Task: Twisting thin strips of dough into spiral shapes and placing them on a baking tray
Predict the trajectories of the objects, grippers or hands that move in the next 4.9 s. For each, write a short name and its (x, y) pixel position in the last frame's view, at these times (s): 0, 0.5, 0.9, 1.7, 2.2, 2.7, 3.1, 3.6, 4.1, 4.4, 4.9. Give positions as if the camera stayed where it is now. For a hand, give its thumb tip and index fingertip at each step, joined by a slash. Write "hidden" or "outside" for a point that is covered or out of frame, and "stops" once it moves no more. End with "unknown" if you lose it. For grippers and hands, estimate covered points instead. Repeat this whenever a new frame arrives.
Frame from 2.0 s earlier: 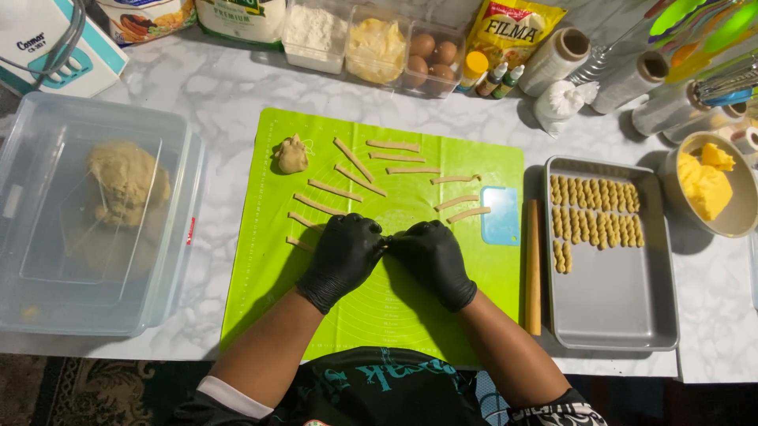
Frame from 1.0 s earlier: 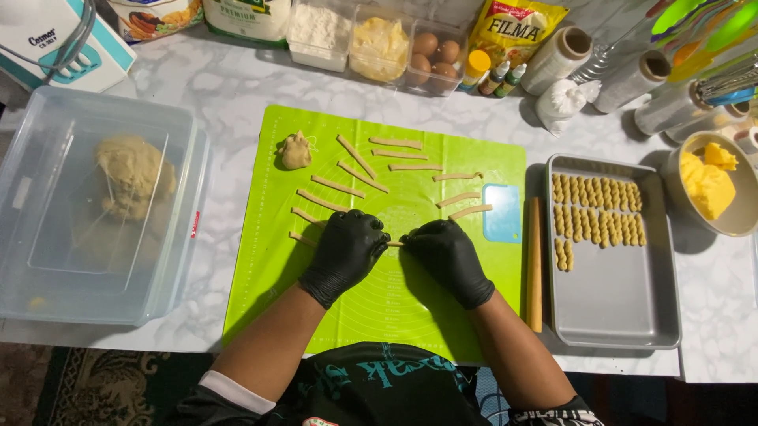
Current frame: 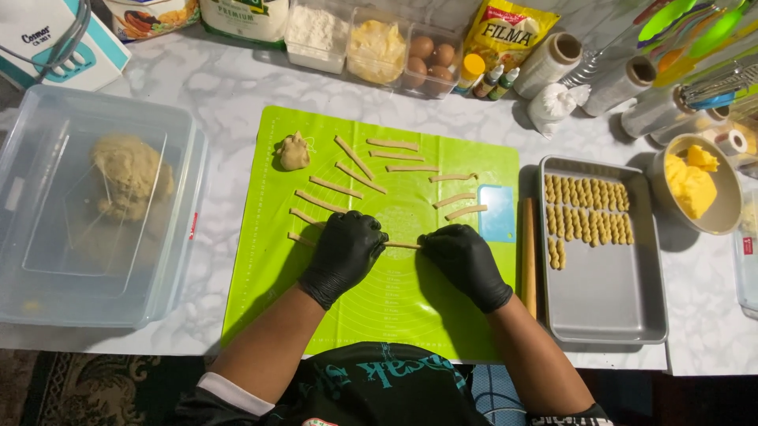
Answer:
left hand: (381, 246)/(378, 244) (384, 272)/(395, 225) (398, 295)/(399, 246) (394, 284)/(402, 234) (387, 286)/(396, 234) (380, 255)/(389, 198) (401, 293)/(403, 244) (396, 288)/(405, 237) (375, 281)/(386, 225) (388, 310)/(394, 258) (384, 299)/(395, 248)
right hand: (418, 251)/(418, 244) (417, 280)/(414, 239) (401, 299)/(402, 255) (402, 289)/(402, 242) (407, 291)/(409, 243) (427, 265)/(432, 216) (404, 296)/(409, 252) (408, 290)/(416, 242) (415, 284)/(428, 234) (398, 309)/(401, 261) (405, 304)/(406, 256)

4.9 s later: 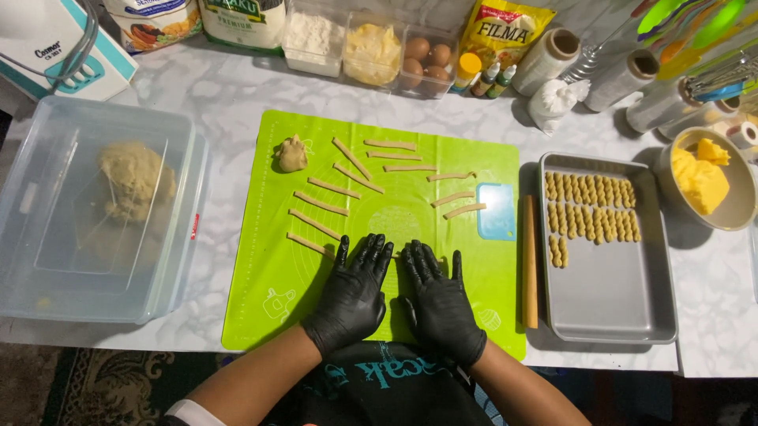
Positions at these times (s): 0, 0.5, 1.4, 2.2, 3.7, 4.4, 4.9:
thin dough strip: (397, 256) (406, 249) (409, 242) (402, 240) (408, 257) (407, 241) (407, 240)
left hand: (381, 297)/(392, 246) (383, 283)/(400, 233) (386, 270)/(397, 217) (364, 237)/(371, 233) (394, 300)/(397, 245) (398, 277)/(393, 222) (401, 266)/(392, 211)
right hand: (403, 302)/(404, 254) (418, 293)/(419, 243) (424, 273)/(430, 229) (435, 247)/(436, 240) (425, 306)/(422, 257) (419, 278)/(431, 229) (420, 275)/(430, 229)

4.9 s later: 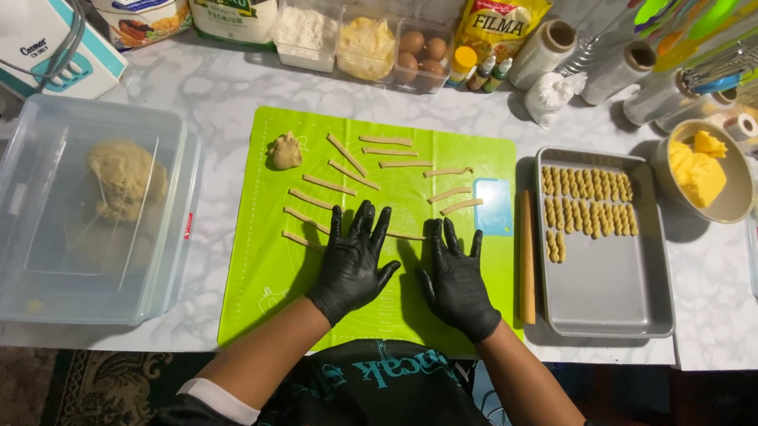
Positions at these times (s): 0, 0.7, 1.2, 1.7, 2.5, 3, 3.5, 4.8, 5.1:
left hand: (399, 263)/(390, 208) (397, 265)/(384, 204) (399, 272)/(389, 211) (395, 295)/(398, 243) (383, 286)/(385, 241) (378, 284)/(383, 232) (349, 253)/(345, 198) (355, 256)/(365, 220) (351, 273)/(361, 236)
right hand: (419, 272)/(428, 226) (428, 269)/(439, 220) (423, 273)/(433, 227) (402, 303)/(399, 251) (393, 296)/(385, 246) (399, 300)/(396, 247) (434, 268)/(442, 217) (445, 263)/(442, 242) (445, 278)/(438, 255)

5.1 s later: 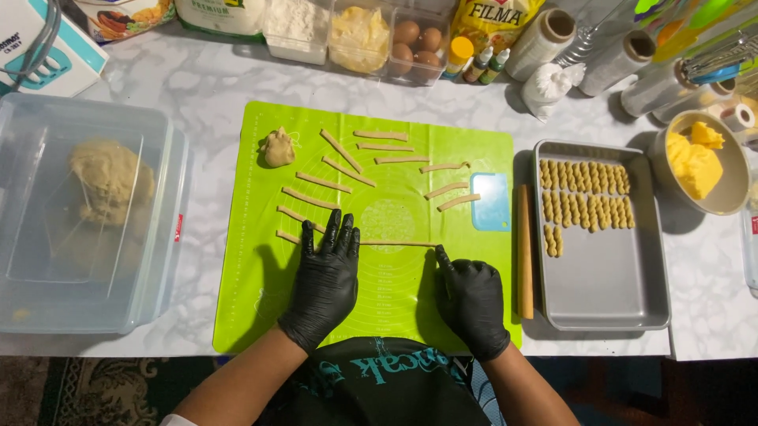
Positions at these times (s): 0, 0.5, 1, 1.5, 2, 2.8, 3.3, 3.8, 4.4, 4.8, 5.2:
left hand: (348, 273)/(357, 236) (348, 288)/(358, 248) (354, 284)/(362, 241) (358, 292)/(369, 252) (360, 289)/(367, 251) (353, 246)/(359, 241) (344, 241)/(355, 218) (345, 262)/(357, 235) (347, 259)/(360, 237) (348, 260)/(362, 250) (354, 244)/(360, 249)
right hand: (443, 276)/(435, 253) (443, 266)/(434, 242) (434, 273)/(430, 242) (430, 254)/(421, 218) (431, 251)/(421, 222) (430, 228)/(430, 225) (430, 249)/(427, 234) (424, 263)/(425, 240) (428, 232)/(422, 220) (424, 220)/(431, 216) (416, 218)/(427, 210)

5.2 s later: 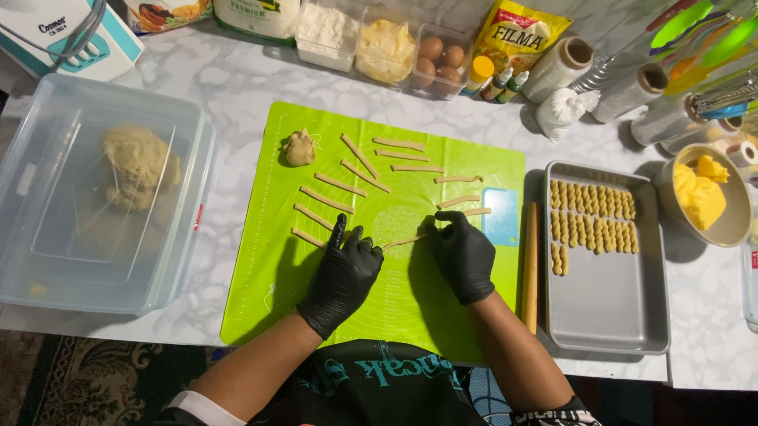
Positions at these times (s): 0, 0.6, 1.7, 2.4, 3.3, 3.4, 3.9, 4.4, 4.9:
thin dough strip: (404, 241) (403, 243) (408, 244) (401, 254) (407, 262) (406, 259) (400, 248) stops
left hand: (366, 247)/(371, 253) (379, 241)/(398, 218) (415, 248)/(431, 222) (391, 247)/(400, 238) (397, 258)/(401, 256) (397, 257)/(398, 256) (394, 250)/(394, 253) (394, 247)/(386, 252) (385, 245)/(376, 250)
right hand: (427, 227)/(438, 221) (420, 230)/(424, 212) (433, 237)/(420, 226) (410, 261)/(403, 249) (406, 268)/(409, 252) (408, 264)/(410, 248) (408, 256)/(404, 249) (406, 256)/(401, 247) (410, 259)/(409, 248)

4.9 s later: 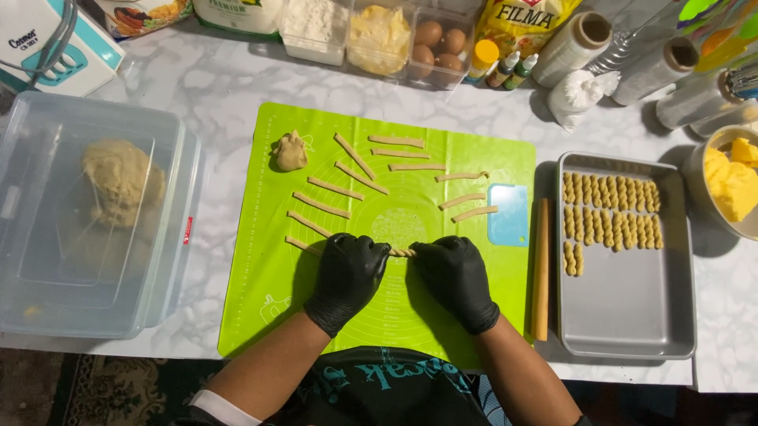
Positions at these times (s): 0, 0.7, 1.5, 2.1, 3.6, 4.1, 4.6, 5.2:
thin dough strip: (402, 252) (403, 252) (403, 253) (403, 253) (591, 278) (588, 265) stops
left hand: (383, 251)/(374, 257) (382, 253)/(377, 256) (385, 249)/(383, 240) (368, 246)/(375, 238) (370, 252)/(390, 229) stops
right hand: (412, 262)/(411, 251) (419, 260)/(418, 252) (418, 261)/(419, 251) (411, 261)/(405, 241) (595, 262)/(592, 260) (608, 248)/(614, 252) (591, 272)/(595, 261) (590, 283)/(598, 275)

